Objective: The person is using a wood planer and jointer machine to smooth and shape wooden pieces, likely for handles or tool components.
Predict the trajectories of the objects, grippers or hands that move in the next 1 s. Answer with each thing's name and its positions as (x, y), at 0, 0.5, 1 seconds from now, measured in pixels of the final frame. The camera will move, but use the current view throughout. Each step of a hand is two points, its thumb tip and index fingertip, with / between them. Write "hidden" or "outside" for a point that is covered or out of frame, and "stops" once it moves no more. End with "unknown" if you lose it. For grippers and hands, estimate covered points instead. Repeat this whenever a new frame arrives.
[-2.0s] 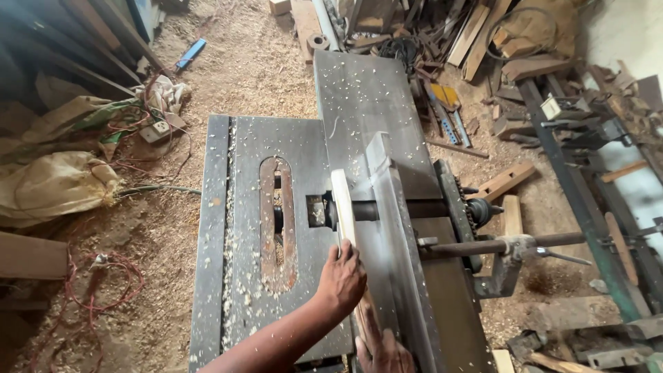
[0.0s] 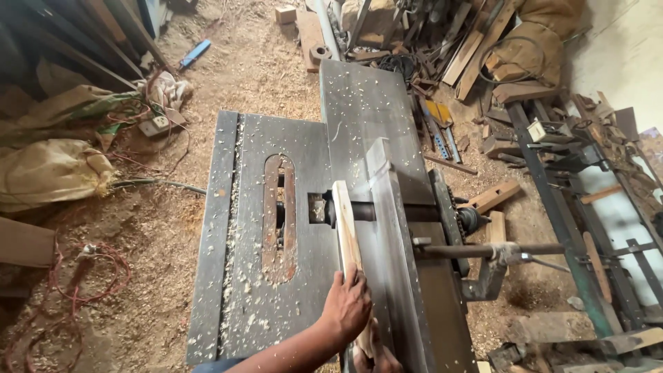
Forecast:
long pale wooden piece: (351, 259) (354, 167) (355, 263)
left hand: (367, 308)/(356, 292) (348, 240)/(341, 226) (370, 302)/(370, 301)

